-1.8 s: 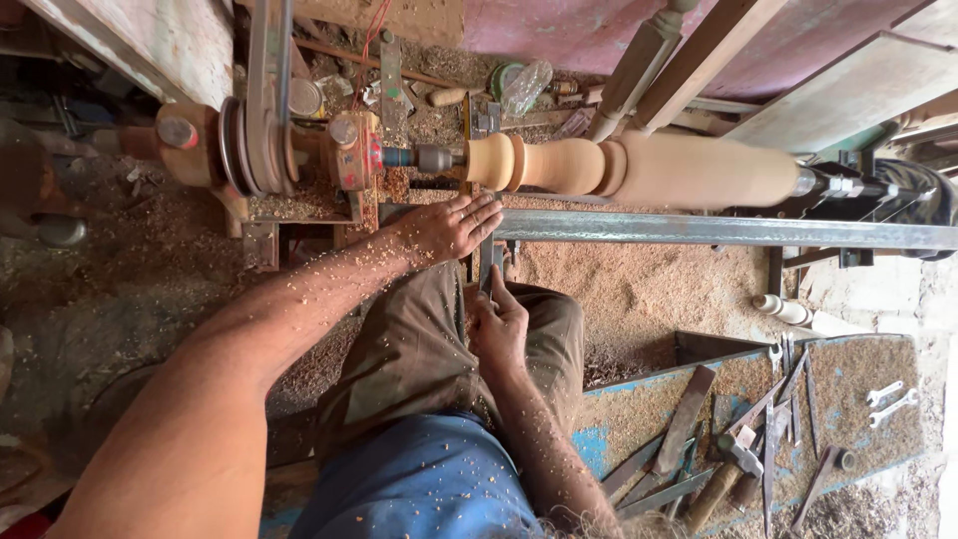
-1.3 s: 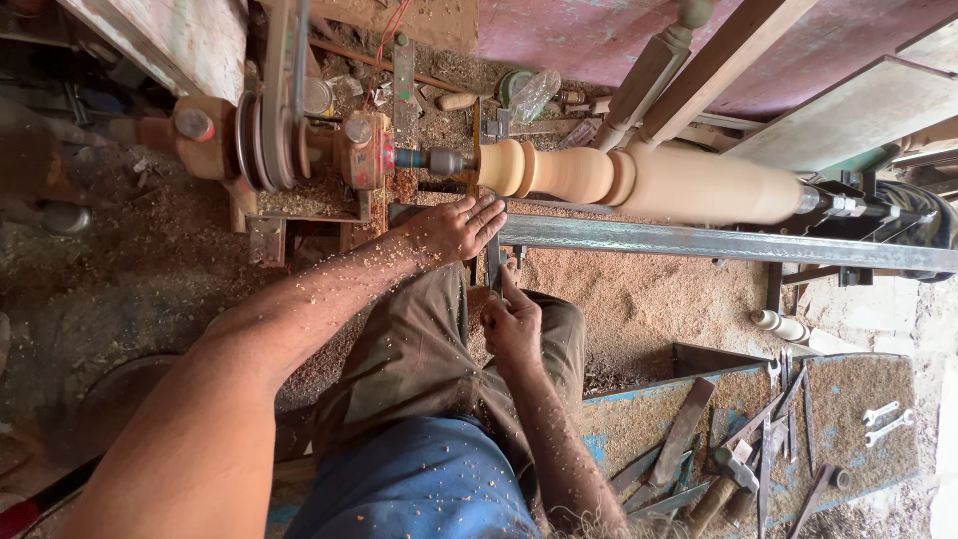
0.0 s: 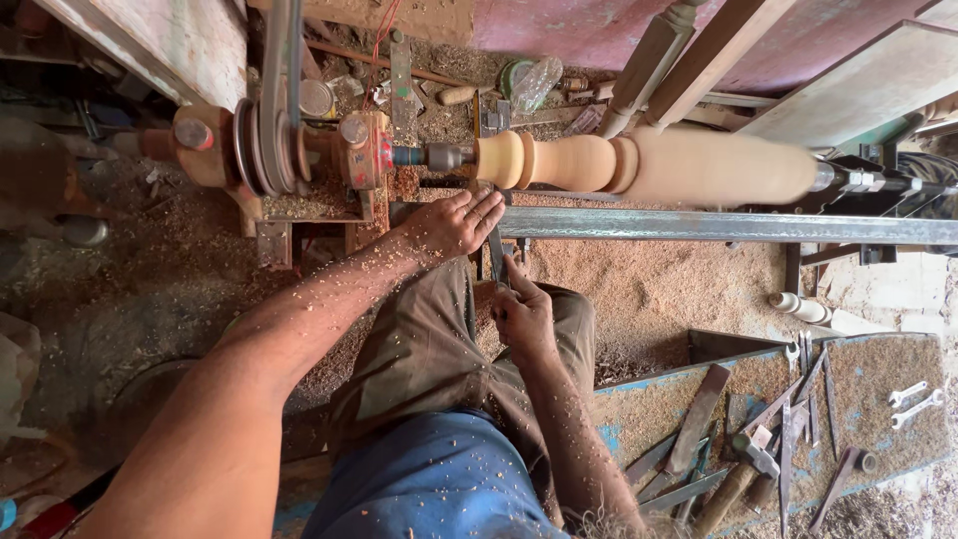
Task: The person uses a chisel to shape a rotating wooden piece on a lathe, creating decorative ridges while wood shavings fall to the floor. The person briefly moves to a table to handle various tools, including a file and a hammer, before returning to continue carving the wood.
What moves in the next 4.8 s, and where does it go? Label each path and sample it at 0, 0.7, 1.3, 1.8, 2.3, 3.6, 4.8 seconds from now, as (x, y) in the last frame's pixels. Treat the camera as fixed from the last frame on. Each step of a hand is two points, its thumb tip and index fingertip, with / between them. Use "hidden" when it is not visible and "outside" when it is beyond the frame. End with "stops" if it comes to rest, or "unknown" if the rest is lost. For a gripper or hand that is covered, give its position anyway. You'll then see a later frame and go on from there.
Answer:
flat dark steel chisel: (495, 247) (492, 250) (494, 247) (498, 247) (532, 275) (530, 239) (495, 249)
left hand: (482, 219)/(498, 202) (483, 227)/(501, 207) (483, 221)/(498, 201) (482, 233)/(490, 211) (495, 304)/(491, 287) (497, 232)/(525, 219) (500, 230)/(512, 212)
right hand: (499, 291)/(504, 258) (489, 294)/(500, 260) (501, 290)/(505, 258) (517, 290)/(513, 257) (577, 310)/(610, 277) (550, 276)/(547, 257) (480, 287)/(493, 261)

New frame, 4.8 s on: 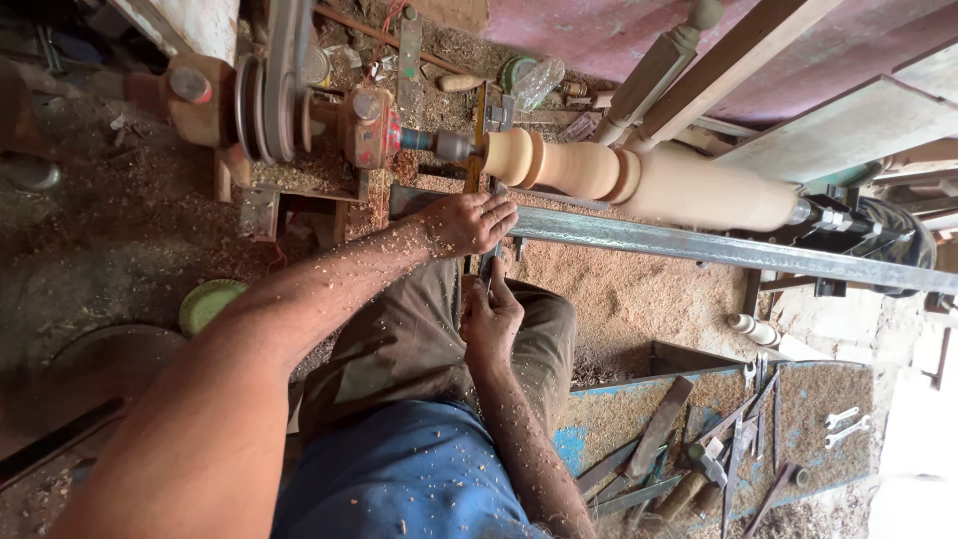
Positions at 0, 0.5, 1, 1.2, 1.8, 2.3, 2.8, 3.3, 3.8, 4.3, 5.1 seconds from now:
flat dark steel chisel: (493, 247) (493, 246) (501, 239) (505, 237) (487, 256) (464, 252) (463, 248) (521, 256) (543, 254) (539, 249) (547, 251)
left hand: (499, 228)/(513, 212) (502, 222)/(513, 204) (499, 221)/(508, 202) (493, 218)/(504, 197) (478, 236)/(507, 228) (473, 230)/(506, 216) (467, 226)/(500, 212) (483, 238)/(535, 232) (512, 264)/(562, 226) (531, 239)/(560, 222) (496, 244)/(566, 222)
right hand: (475, 284)/(489, 259) (485, 282)/(502, 253) (501, 280)/(510, 250) (509, 276)/(513, 247) (476, 301)/(497, 267) (439, 272)/(476, 245) (437, 269)/(474, 245) (505, 298)/(532, 266) (523, 285)/(553, 259) (511, 275)/(543, 253) (530, 284)/(556, 258)

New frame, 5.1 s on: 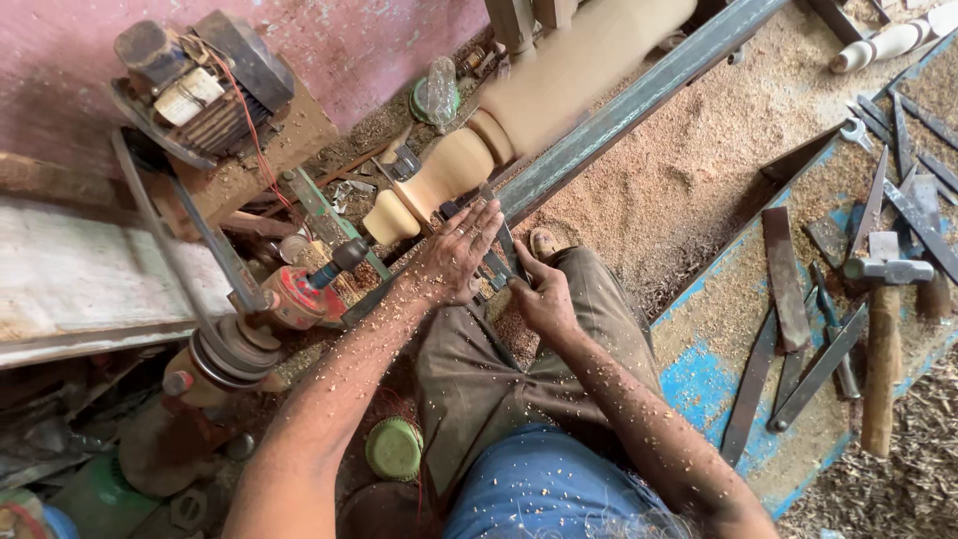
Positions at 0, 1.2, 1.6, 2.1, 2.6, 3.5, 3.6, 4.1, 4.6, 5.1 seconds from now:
flat dark steel chisel: (506, 244) (514, 241) (519, 236) (523, 226) (522, 223) (647, 263) (700, 317) (694, 376) stops
teal-painted chisel with metal handle: (832, 332) (832, 332) (832, 332) (832, 332) (832, 332) (832, 332) (832, 332) (798, 314) (818, 383) (619, 295)
left hand: (468, 272)/(495, 212) (468, 269)/(493, 209) (475, 267)/(497, 207) (486, 258)/(499, 206) (477, 262)/(496, 203) (491, 272)/(500, 232) (487, 275)/(497, 241) (503, 327)/(504, 310) (519, 340)/(517, 314) (515, 295)/(533, 269)
right hand: (513, 283)/(520, 241) (517, 278)/(520, 243) (521, 276)/(523, 240) (535, 268)/(530, 235) (533, 268)/(528, 234) (623, 298)/(624, 270) (679, 350)/(674, 330) (803, 374)/(799, 362) (790, 415)/(798, 425) (617, 328)/(630, 279)

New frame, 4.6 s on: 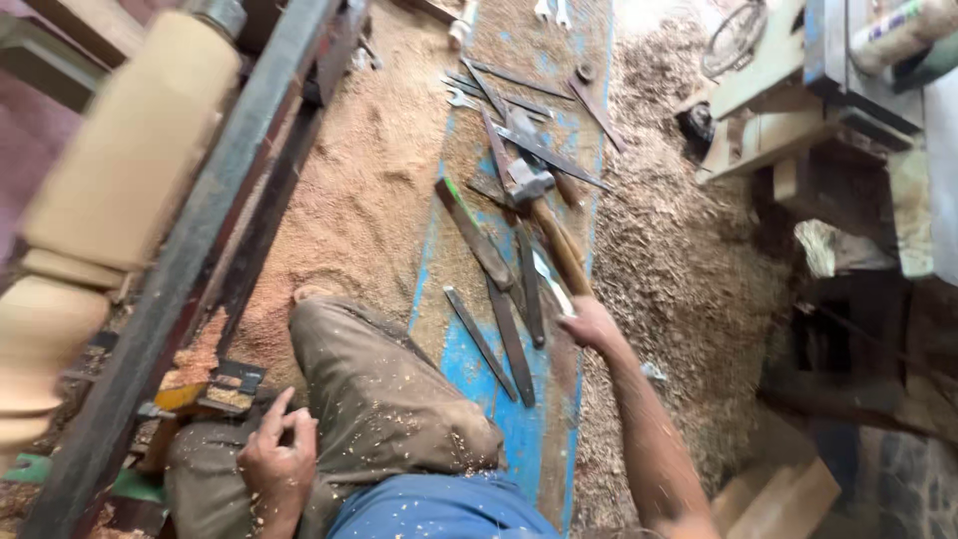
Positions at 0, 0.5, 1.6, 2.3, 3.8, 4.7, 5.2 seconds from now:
teal-painted chisel with metal handle: (555, 290) (356, 316) (163, 317) (160, 283) (206, 284) (221, 266) (218, 268)
left hand: (305, 412)/(290, 388) (260, 380)/(245, 351) (157, 339)/(151, 278) (153, 334)/(148, 268) (190, 294)/(189, 249) (213, 279)/(210, 251) (221, 274)/(211, 251)
right hand: (563, 318)/(572, 321) (388, 344)/(373, 294) (203, 344)/(182, 299) (218, 300)/(194, 275) (241, 273)/(221, 256) (258, 265)/(246, 247) (261, 266)/(250, 249)

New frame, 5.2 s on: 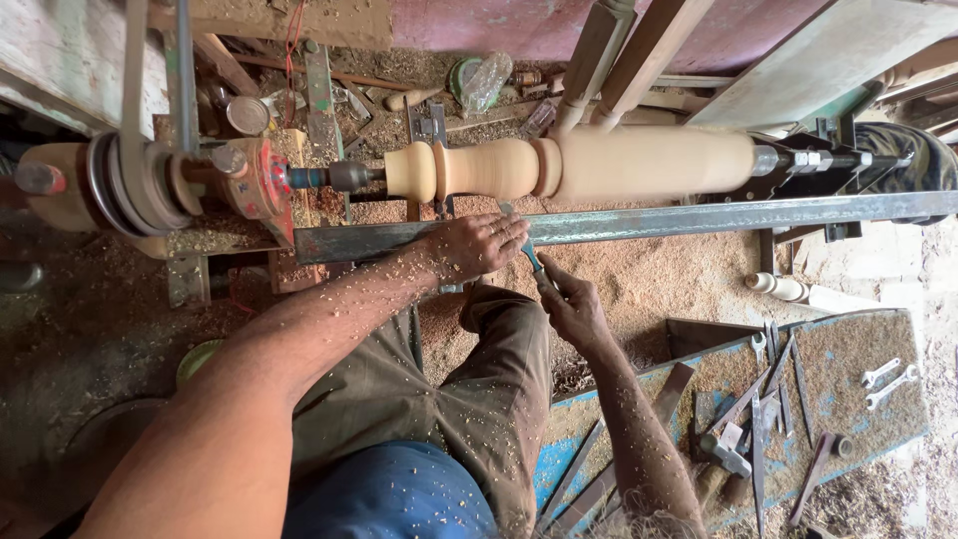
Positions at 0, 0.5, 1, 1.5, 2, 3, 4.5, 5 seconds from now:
left hand: (508, 246)/(523, 230) (511, 244)/(521, 229) (512, 246)/(517, 228) (510, 243)/(512, 227) (495, 244)/(523, 233) (502, 248)/(529, 233) (504, 245)/(509, 226) (490, 274)/(514, 234)

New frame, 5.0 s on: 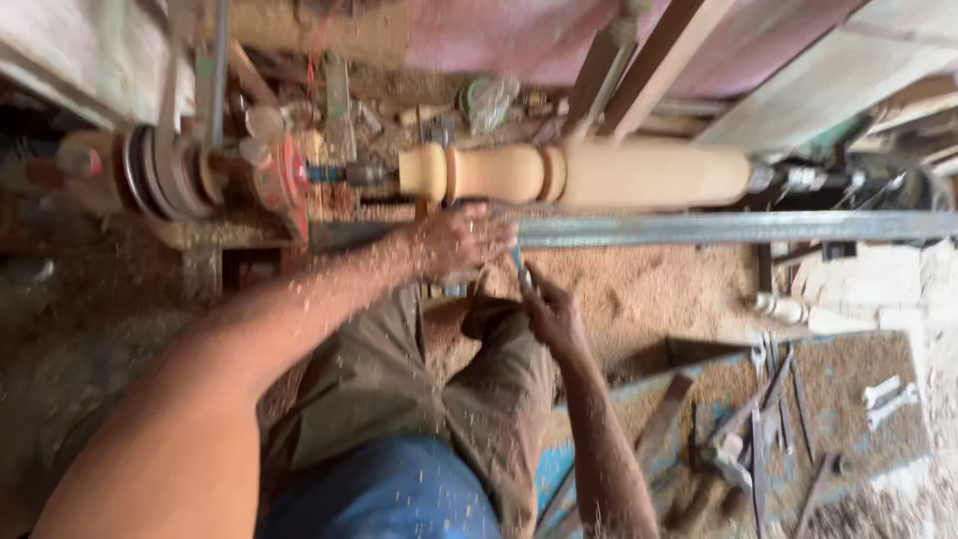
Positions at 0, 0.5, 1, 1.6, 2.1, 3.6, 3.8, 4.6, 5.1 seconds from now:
left hand: (487, 271)/(512, 233) (482, 262)/(513, 229) (485, 252)/(505, 228) (481, 244)/(513, 230) (478, 244)/(505, 225) stops

